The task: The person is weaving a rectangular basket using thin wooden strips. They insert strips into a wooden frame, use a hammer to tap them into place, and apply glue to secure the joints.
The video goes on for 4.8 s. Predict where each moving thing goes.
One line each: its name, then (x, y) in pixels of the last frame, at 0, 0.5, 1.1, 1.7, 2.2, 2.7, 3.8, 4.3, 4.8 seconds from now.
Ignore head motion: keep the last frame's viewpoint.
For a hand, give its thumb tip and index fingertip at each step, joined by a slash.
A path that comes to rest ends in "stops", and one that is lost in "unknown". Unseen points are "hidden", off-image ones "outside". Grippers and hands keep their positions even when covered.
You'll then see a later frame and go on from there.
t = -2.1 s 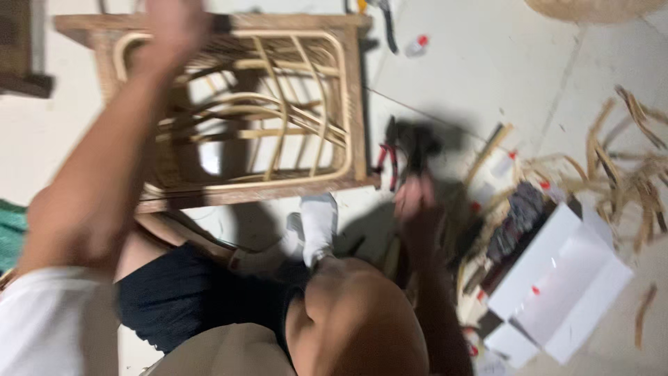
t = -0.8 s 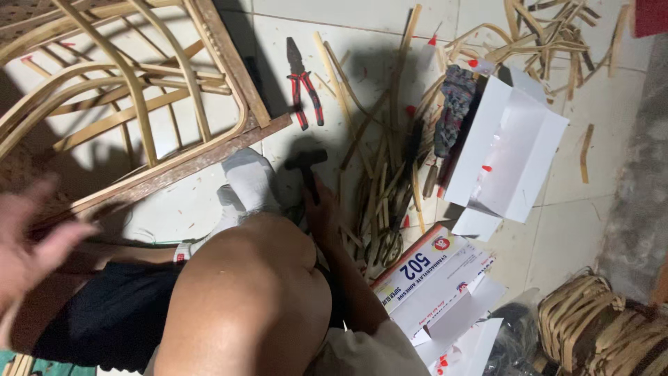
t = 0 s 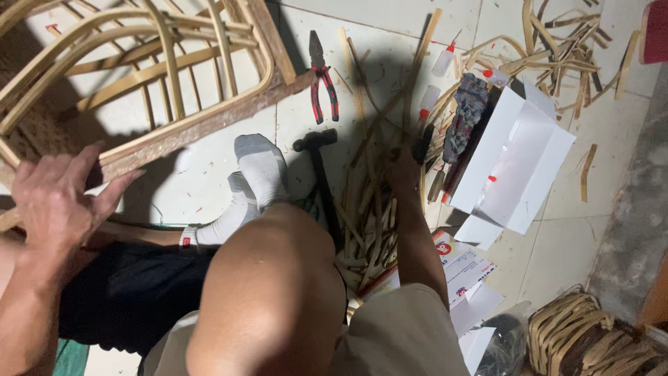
rectangular woven basket in wooden frame: (130, 68) (107, 61) (112, 57) (143, 58) (129, 89) (124, 78) (127, 59) (120, 55) (140, 56)
greenish bamboo strip: (395, 157) (436, 104) (113, 81) (134, 82) (124, 111) (174, 138) stops
pale bamboo strip: hidden hidden hidden hidden hidden (390, 101) (384, 65) (378, 11) (104, 106)
left hand: (130, 179)/(93, 159) (139, 190)/(105, 173) (125, 197)/(92, 170) outside outside (16, 140)/(1, 118) (119, 207)/(88, 174) (114, 205)/(81, 173) (117, 211)/(87, 183)
right hand: (385, 153)/(395, 150) (421, 118)/(425, 102) outside outside (21, 12)/(30, 33) (381, 90)/(394, 100) (370, 60)/(382, 59) outside outside

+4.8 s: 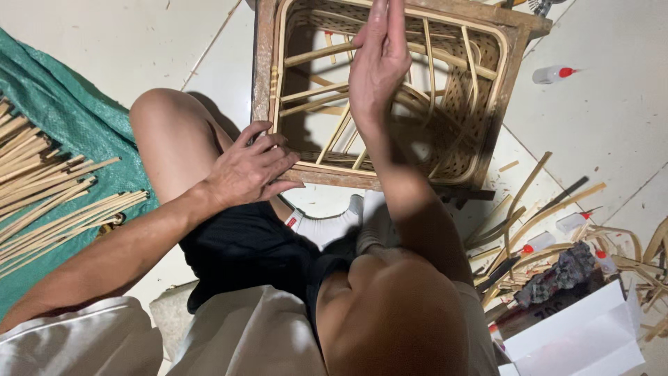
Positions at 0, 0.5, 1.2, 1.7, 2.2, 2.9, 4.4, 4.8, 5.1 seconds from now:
rectangular woven basket in wooden frame: (388, 94) (388, 86) (389, 88) (389, 90) (396, 92) (396, 95) (380, 72) (382, 76) (388, 69)
ball-peen hammer: hidden hidden hidden hidden hidden hidden (424, 210) (402, 153) (329, 111)
pale bamboo strip: (348, 113) (347, 108) (353, 98) (347, 93) (349, 91) (355, 103) (345, 68) stops
right hand: (380, 14)/outside (379, 15)/outside (384, 14)/outside (365, 20)/outside (353, 17)/outside (347, 30)/(350, 10) (450, 233)/(441, 239) (417, 182)/(410, 195) (355, 138)/(359, 159)

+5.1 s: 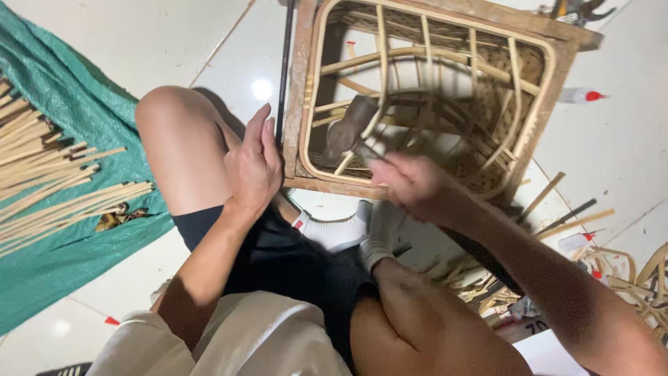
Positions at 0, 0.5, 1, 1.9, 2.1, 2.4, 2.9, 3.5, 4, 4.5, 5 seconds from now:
rectangular woven basket in wooden frame: (423, 94) (425, 94) (429, 108) (413, 101) (413, 103) (411, 99) (418, 102) (408, 100) (402, 99) (416, 87) (424, 97)
ball-peen hammer: (362, 143) (353, 154) (436, 178) (424, 219) (483, 227) (536, 237) (552, 199) (480, 14) (561, 26) (355, 13) (330, 65)
left hand: (270, 122)/(267, 104) (268, 115)/(267, 96) (308, 166)/(301, 134) (308, 187)/(346, 176) (308, 188)/(345, 175) (312, 186)/(343, 171) (308, 135)/(314, 109) (314, 42)/(296, 11) (318, 39)/(306, 7) (284, 137)/(278, 110) (269, 132)/(274, 122)
right hand: (384, 168)/(385, 189) (373, 171)/(384, 185) (429, 210)/(441, 190) (433, 243)/(438, 221) (473, 243)/(475, 243) (518, 246)/(507, 253) (544, 217)/(536, 210) (490, 38)/(476, 40) (562, 51)/(545, 62) (380, 60)/(373, 32) (347, 100)/(343, 65)

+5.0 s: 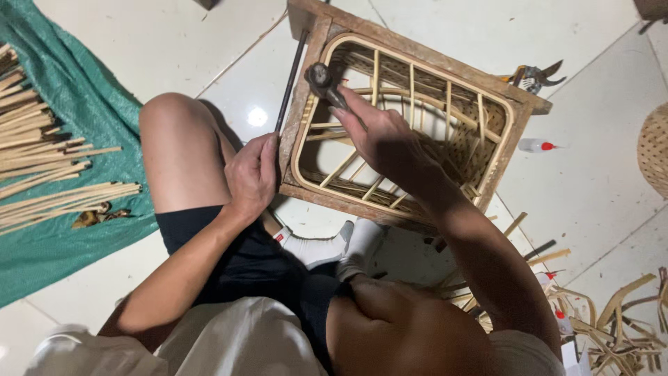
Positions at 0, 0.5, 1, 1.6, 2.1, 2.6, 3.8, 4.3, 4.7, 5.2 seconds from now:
rectangular woven basket in wooden frame: (402, 127) (393, 95) (384, 77) (374, 76) (373, 81) (359, 83) (362, 95) (375, 107) stops
ball-peen hammer: (330, 92) (567, 153) (538, 102) (443, 195) (509, 25) outside (372, 221) (367, 211) (388, 215) (375, 211)
left hand: (269, 142)/(274, 135) (260, 4)/(257, 5) (342, 121)/(301, 93) (299, 88)/(291, 63) (286, 139)/(276, 115) (278, 140)/(270, 117) (274, 147)/(267, 122) (313, 194)/(336, 177) (310, 194)/(317, 159) (311, 196)/(315, 151)
right hand: (341, 121)/(340, 93) (535, 168)/(532, 173) (519, 118)/(519, 122) (437, 204)/(434, 205) (504, 35)/(490, 45) outside (380, 249)/(381, 228) (380, 241)/(387, 223) (394, 245)/(401, 229) (385, 240)/(391, 227)

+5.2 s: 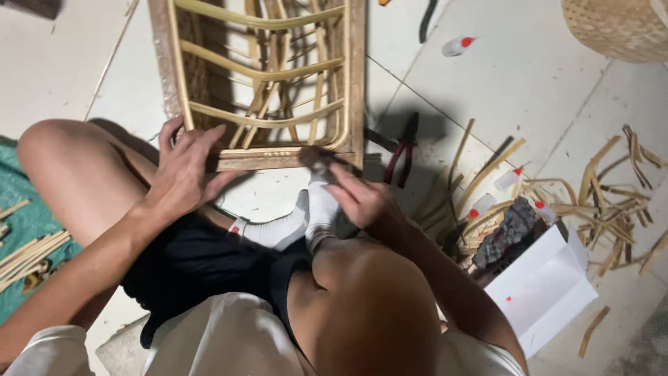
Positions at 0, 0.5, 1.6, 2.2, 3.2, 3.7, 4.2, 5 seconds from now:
rectangular woven basket in wooden frame: (263, 57) (260, 34) (246, 21) (261, 27) (241, 25) (242, 22) (245, 24) (258, 22)
ball-peen hammer: (324, 167) (378, 140) (361, 211) stops
small glue bottle with red cap: (456, 46) (456, 46) (456, 46) (471, 6) outside outside outside outside
left hand: (241, 174)/(220, 125) (243, 177)/(221, 125) (237, 166)/(216, 112) (238, 175)/(215, 122) (232, 170)/(212, 116) (231, 168)/(212, 117) (232, 170)/(214, 118) (233, 170)/(218, 117)
right hand: (335, 193)/(335, 177) (381, 165)/(379, 159) (430, 134)/(430, 134) (448, 8)/(461, 4) outside outside outside outside

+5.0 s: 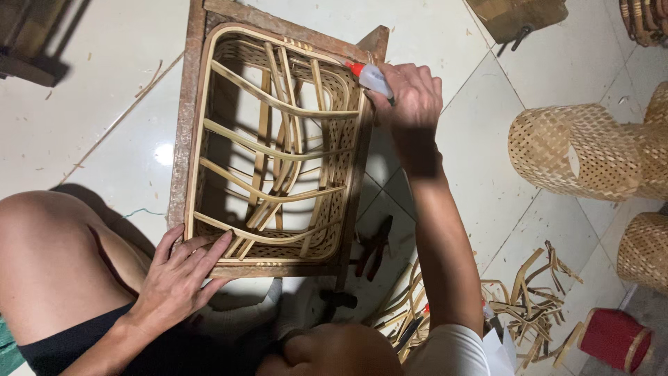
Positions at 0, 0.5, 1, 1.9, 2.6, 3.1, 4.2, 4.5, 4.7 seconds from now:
rectangular woven basket in wooden frame: (277, 146) (276, 142) (269, 146) (272, 147) (272, 152) (272, 157) (276, 179) (279, 179) (268, 177)
small glue bottle with red cap: (373, 79) (392, 84) (368, 144) (365, 176) (359, 207) (357, 228) (350, 291) (368, 290) (355, 279)
left hand: (228, 278)/(226, 232) (228, 278)/(224, 232) (231, 280)/(222, 232) (230, 280)/(224, 233) (232, 280)/(226, 232) (235, 281)/(228, 234) (238, 289)/(227, 244) (212, 264)/(164, 233) (205, 260)/(169, 228)
right hand: (368, 94)/(381, 66) (384, 96)/(394, 82) (378, 141)/(364, 149) (375, 176)/(362, 184) (366, 210)/(355, 217) (365, 232)/(355, 240) (353, 301)/(353, 298) (366, 303)/(378, 281) (359, 295)/(366, 274)

